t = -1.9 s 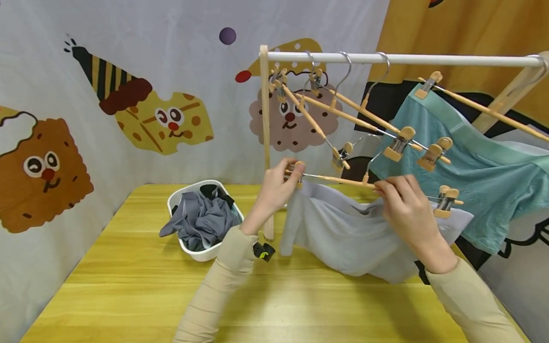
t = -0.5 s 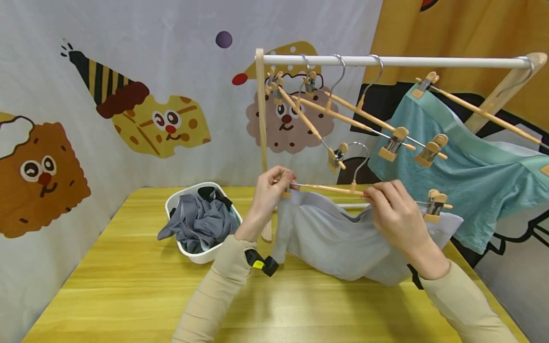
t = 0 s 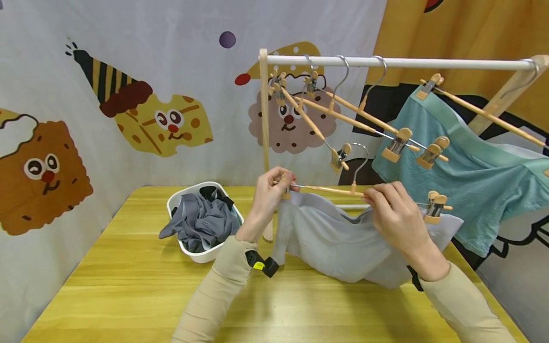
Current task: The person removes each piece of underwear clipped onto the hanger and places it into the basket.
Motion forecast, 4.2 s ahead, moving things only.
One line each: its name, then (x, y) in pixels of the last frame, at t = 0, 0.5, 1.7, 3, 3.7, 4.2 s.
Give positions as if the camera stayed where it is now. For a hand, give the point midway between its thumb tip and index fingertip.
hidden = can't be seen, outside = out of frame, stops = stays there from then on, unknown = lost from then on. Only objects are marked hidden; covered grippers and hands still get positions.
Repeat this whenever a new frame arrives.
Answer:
light gray underwear: (350, 239) (348, 241) (350, 247) (383, 270) stops
wooden clip hanger: (353, 193) (353, 193) (354, 193) (348, 197) (346, 202) (338, 201)
left hand: (297, 176) (296, 176) (297, 175) (335, 193) (331, 200) (323, 198)
right hand: (369, 193) (369, 193) (369, 193) (363, 197) (362, 201) (396, 195)

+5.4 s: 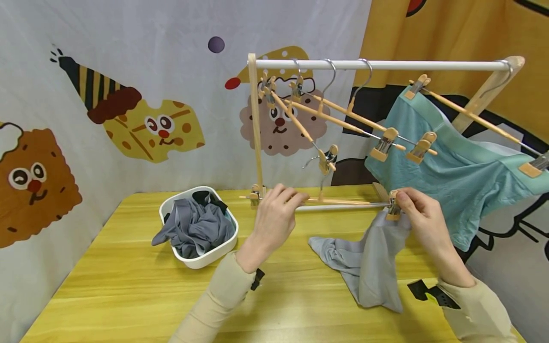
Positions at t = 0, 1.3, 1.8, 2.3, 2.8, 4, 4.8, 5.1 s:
light gray underwear: (372, 261) (374, 262) (373, 262) (373, 263) (373, 263) (361, 277) (361, 277) (366, 280)
wooden clip hanger: (321, 201) (323, 201) (324, 202) (324, 202) (324, 202) (326, 204) (334, 205) (336, 204)
left hand: (305, 199) (305, 200) (306, 200) (307, 201) (308, 201) (312, 203) (351, 241) (375, 277)
right hand: (397, 196) (399, 198) (400, 197) (400, 198) (400, 196) (356, 202) (359, 208) (360, 207)

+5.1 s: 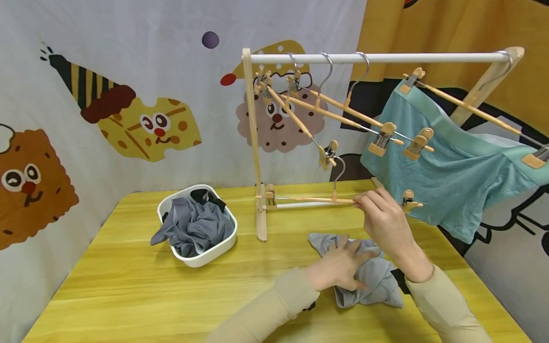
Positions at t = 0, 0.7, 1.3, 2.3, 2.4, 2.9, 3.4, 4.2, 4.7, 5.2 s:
light gray underwear: (365, 275) (357, 272) (310, 259) (202, 187) (197, 186) (203, 208) (202, 210) (191, 210) stops
wooden clip hanger: (335, 200) (337, 201) (340, 201) (341, 201) (341, 201) (340, 201) (338, 201) (344, 198) (357, 188) (403, 154)
left hand: (375, 273) (358, 266) (307, 254) (191, 193) (185, 191) (195, 206) (196, 217) (254, 164) (261, 166) (260, 168)
right hand: (359, 203) (362, 205) (364, 204) (364, 206) (364, 206) (364, 206) (363, 205) (368, 202) (382, 193) (430, 156)

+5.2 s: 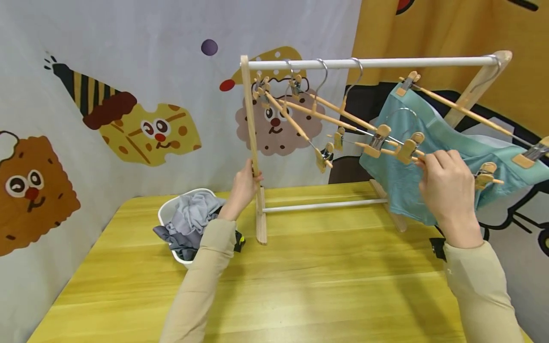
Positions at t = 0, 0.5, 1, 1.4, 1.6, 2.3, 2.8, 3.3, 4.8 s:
wooden clip hanger: (398, 155) (405, 122) (402, 103) (377, 110) stops
teal underwear: (446, 167) (446, 167) (446, 167) (446, 167) (446, 167) (446, 167) (446, 167) (446, 167) (433, 175)
right hand: (424, 157) (434, 123) (421, 102) (402, 108) (400, 109) (387, 136) (404, 142) (464, 120) (487, 108)

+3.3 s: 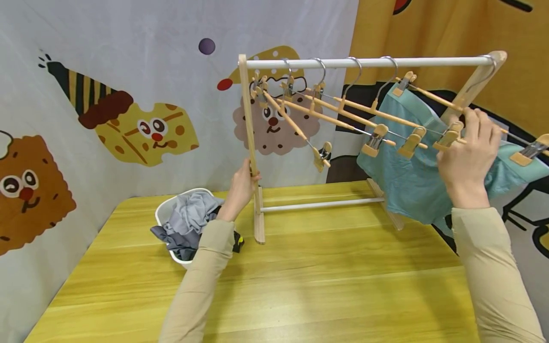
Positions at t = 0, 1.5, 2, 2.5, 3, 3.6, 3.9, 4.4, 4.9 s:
teal underwear: (433, 171) (430, 173) (422, 182) (400, 193) (388, 205) (361, 216) (349, 218) (339, 229) (334, 230)
wooden clip hanger: (460, 110) (467, 110) (454, 127) (422, 144) (395, 154) (364, 173) (353, 177) (339, 184) (336, 185)
left hand: (258, 171) (259, 170) (258, 170) (259, 168) (262, 165) (284, 162) (283, 159) (286, 164) (281, 168)
right hand: (460, 120) (483, 108) (469, 124) (446, 145) (414, 158) (377, 174) (366, 179) (352, 184) (348, 187)

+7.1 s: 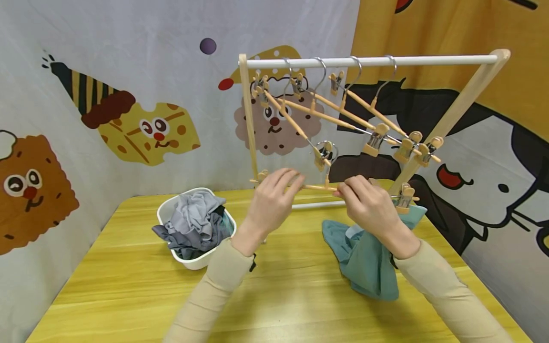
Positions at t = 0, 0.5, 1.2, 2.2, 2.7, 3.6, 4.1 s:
teal underwear: (367, 259) (366, 261) (360, 250) (359, 251) (360, 260) (357, 269) (357, 269)
wooden clip hanger: (327, 188) (321, 194) (308, 191) (306, 191) (307, 191) (311, 192) (318, 194)
left hand: (302, 178) (305, 194) (295, 191) (295, 190) (297, 190) (299, 192) (307, 195)
right hand: (340, 190) (337, 194) (378, 185) (377, 185) (377, 184) (357, 185) (346, 194)

